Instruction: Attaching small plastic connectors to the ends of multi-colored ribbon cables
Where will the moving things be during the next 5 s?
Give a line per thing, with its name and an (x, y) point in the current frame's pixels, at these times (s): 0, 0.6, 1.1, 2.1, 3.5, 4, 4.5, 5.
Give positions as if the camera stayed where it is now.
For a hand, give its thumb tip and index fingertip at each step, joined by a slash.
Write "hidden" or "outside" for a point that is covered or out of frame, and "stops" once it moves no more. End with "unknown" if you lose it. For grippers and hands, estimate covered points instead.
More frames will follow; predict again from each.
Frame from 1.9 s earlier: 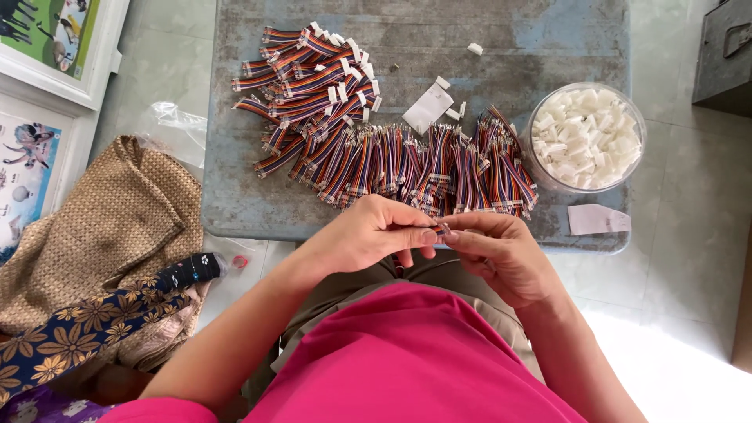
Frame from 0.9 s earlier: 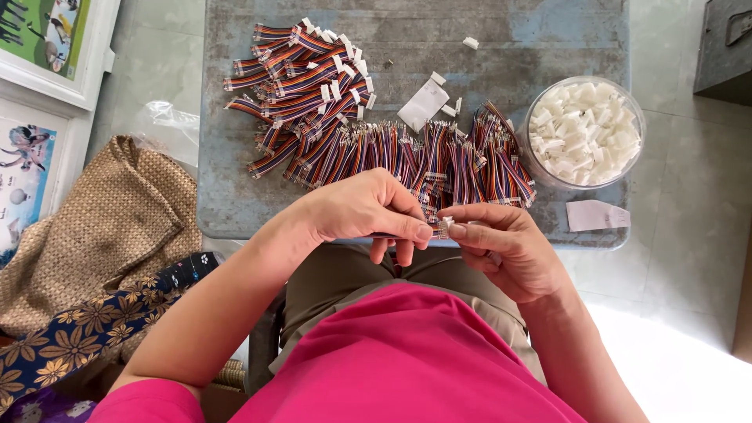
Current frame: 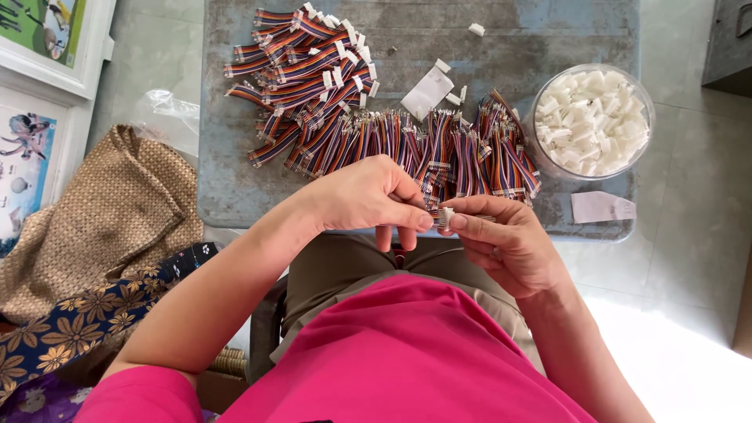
multi-colored ribbon cable: (423, 216) (405, 226) (421, 218) (417, 204) (406, 207) (410, 206) (408, 195) (352, 60)
small white plastic connector: (447, 217) (445, 220) (442, 220) (434, 207) (428, 210) (428, 207) (427, 198) (389, 146)
left hand: (425, 226)/(430, 230) (424, 227)/(430, 233) (424, 227)/(433, 230) (423, 221)/(426, 227) (415, 219)/(415, 233) (411, 205)/(412, 223) (420, 203)/(421, 220) (360, 66)/(357, 57)
right hand: (453, 224)/(444, 205) (452, 227)/(451, 211) (448, 225)/(443, 210) (432, 217)/(436, 207) (428, 214)/(430, 204) (427, 210)/(430, 202) (426, 201)/(427, 194) (532, 182)/(542, 171)

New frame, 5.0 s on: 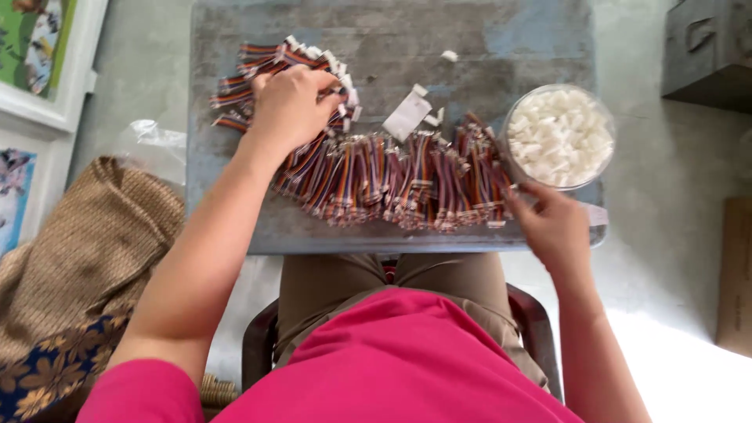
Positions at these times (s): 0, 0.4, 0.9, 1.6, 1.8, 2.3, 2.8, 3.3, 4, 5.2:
small white plastic connector: (373, 170) (343, 134) stops
multi-colored ribbon cable: hidden (508, 165) (418, 207) (433, 204) (430, 198) (414, 205) (412, 222) (409, 228) (384, 242) (373, 241)
small white plastic connector: hidden hidden hidden hidden hidden (448, 199) (430, 221) (430, 218) (428, 231) (426, 232)
left hand: (342, 96)/(338, 87) (433, 181)/(441, 183) (432, 173)/(444, 174) (438, 209)/(446, 214) (440, 203)/(449, 210) (423, 215)/(433, 223) (424, 232)/(431, 241) (427, 235)/(429, 248) (415, 243)/(414, 252) (411, 246)/(412, 256)
right hand: (509, 196)/(517, 186) (513, 193)/(512, 196) (427, 242)/(423, 243) (453, 190)/(432, 197) (463, 187)/(434, 188) (459, 189)/(441, 194) (439, 221)/(426, 217) (435, 231)/(425, 213) (440, 237)/(431, 226) (431, 242)/(426, 224)

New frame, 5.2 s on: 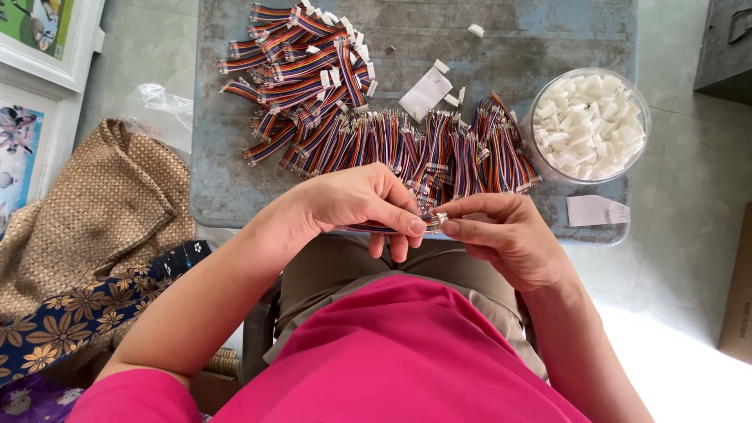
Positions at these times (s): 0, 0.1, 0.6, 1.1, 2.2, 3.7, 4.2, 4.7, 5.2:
multi-colored ribbon cable: (385, 227) (387, 227) (413, 218) (412, 210) (411, 206) (320, 61) stops
small white plastic connector: (441, 220) (439, 220) (437, 218) (432, 219) (425, 211) (356, 60) stops
multi-colored ribbon cable: hidden hidden hidden hidden hidden (473, 145) (432, 173) (417, 218) (409, 237)
left hand: (423, 233)/(423, 244) (422, 234)/(422, 242) (420, 232)/(427, 232) (423, 224)/(431, 229) (419, 210)/(418, 216) (455, 183)/(461, 165) (448, 192)/(457, 192) (442, 195)/(451, 202) (439, 212)/(443, 221)
right hand: (443, 230)/(439, 211) (443, 227)/(439, 210) (444, 224)/(435, 209) (433, 227)/(436, 211) (423, 217)/(424, 206) (459, 169)/(446, 190) (437, 216)/(445, 233) (460, 176)/(442, 190) (437, 193)/(429, 191)

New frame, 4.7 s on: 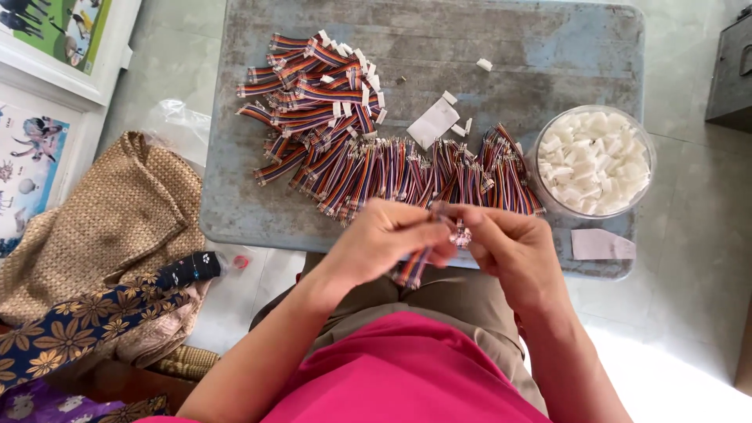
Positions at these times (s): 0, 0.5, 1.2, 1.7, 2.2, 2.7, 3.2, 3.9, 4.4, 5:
multi-colored ribbon cable: (421, 253) (412, 271) (421, 254) (409, 232) (414, 250) (418, 247) (395, 255) (395, 252) (396, 251) (421, 243)
small white plastic connector: hidden hidden hidden hidden (450, 228) (444, 238) (448, 246) stops
left hand: (445, 232)/(455, 238) (442, 249)/(445, 258) (458, 230)/(463, 239) (428, 213)/(437, 222) (443, 243)/(445, 258) (438, 254)/(436, 269) (433, 260)/(429, 270) (431, 255)/(432, 261) stops
right hand: (465, 213)/(447, 225) (442, 228)/(434, 225) (457, 207)/(445, 212) (474, 212)/(461, 204) (462, 233)/(451, 219) (452, 253)/(442, 238) (456, 257)/(447, 239) (452, 252)/(447, 235) (447, 257)/(444, 242) (453, 255)/(449, 242)

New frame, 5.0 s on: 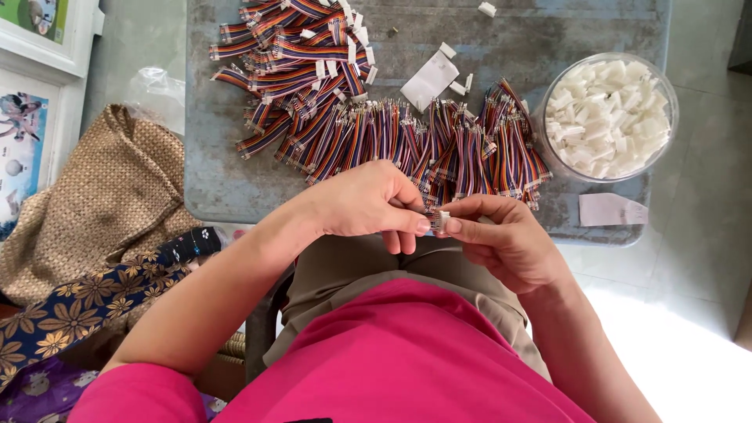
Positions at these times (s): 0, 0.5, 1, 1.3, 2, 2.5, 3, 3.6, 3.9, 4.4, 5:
multi-colored ribbon cable: (414, 216) (416, 216) (417, 207) (416, 206) (416, 201) (411, 211) (418, 206) (428, 200) (425, 197) (423, 201) (413, 207)
small white plastic connector: (443, 221) (441, 221) (440, 205) (437, 206) (433, 204) (436, 205) (435, 206) (443, 199) (443, 195) (434, 201) (431, 207)
left hand: (424, 228)/(430, 235) (424, 227)/(429, 231) (432, 218)/(436, 237) (421, 218)/(423, 233) (423, 202)/(416, 218) (418, 197)/(422, 203) (419, 196)/(417, 197) (423, 198)/(418, 189) (419, 200)/(416, 195) (413, 201)/(417, 197) (410, 198)/(411, 192)
right hand: (449, 228)/(445, 214) (446, 227)/(443, 216) (439, 211)/(440, 204) (434, 213)/(435, 206) (430, 207)/(433, 200) (432, 208)/(433, 201) (433, 211)/(435, 203) (443, 202)/(441, 196) (444, 199)/(439, 196) (435, 204)/(431, 198) (430, 209)/(428, 201)

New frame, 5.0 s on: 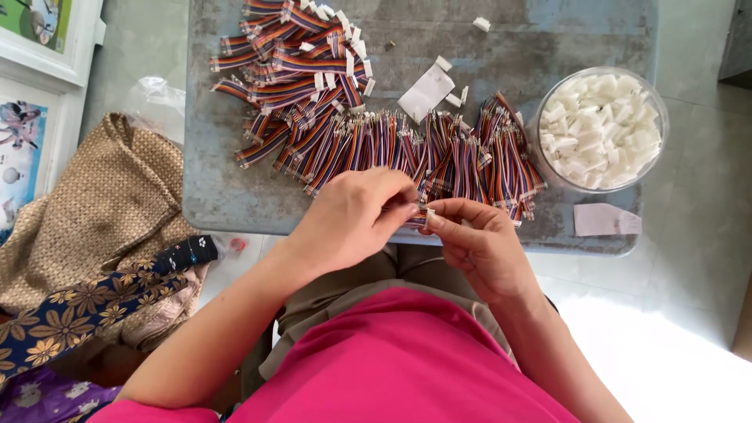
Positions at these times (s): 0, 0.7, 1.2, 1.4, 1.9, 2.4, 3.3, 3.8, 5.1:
multi-colored ribbon cable: (411, 216) (284, 77) (298, 92) stops
small white plastic connector: (429, 216) (301, 51) (312, 58) stops
multi-colored ribbon cable: hidden hidden hidden hidden (523, 161) (526, 165) (471, 179) (440, 217) (434, 230)
left hand: (408, 207)/(409, 202) (292, 71)/(294, 69) (371, 124)/(375, 117) (404, 148)/(409, 144) (408, 180)/(412, 177) (412, 185)/(417, 186) (479, 216)/(484, 219) (464, 191)/(477, 194) (448, 240)/(449, 254)
right hand: (428, 218)/(426, 211) (532, 195)/(526, 205) (519, 207)/(530, 220) (533, 198)/(548, 195) (530, 189)/(542, 191) (516, 190)/(522, 197) (461, 222)/(450, 224) (461, 243)/(450, 245) (465, 211)/(453, 190)

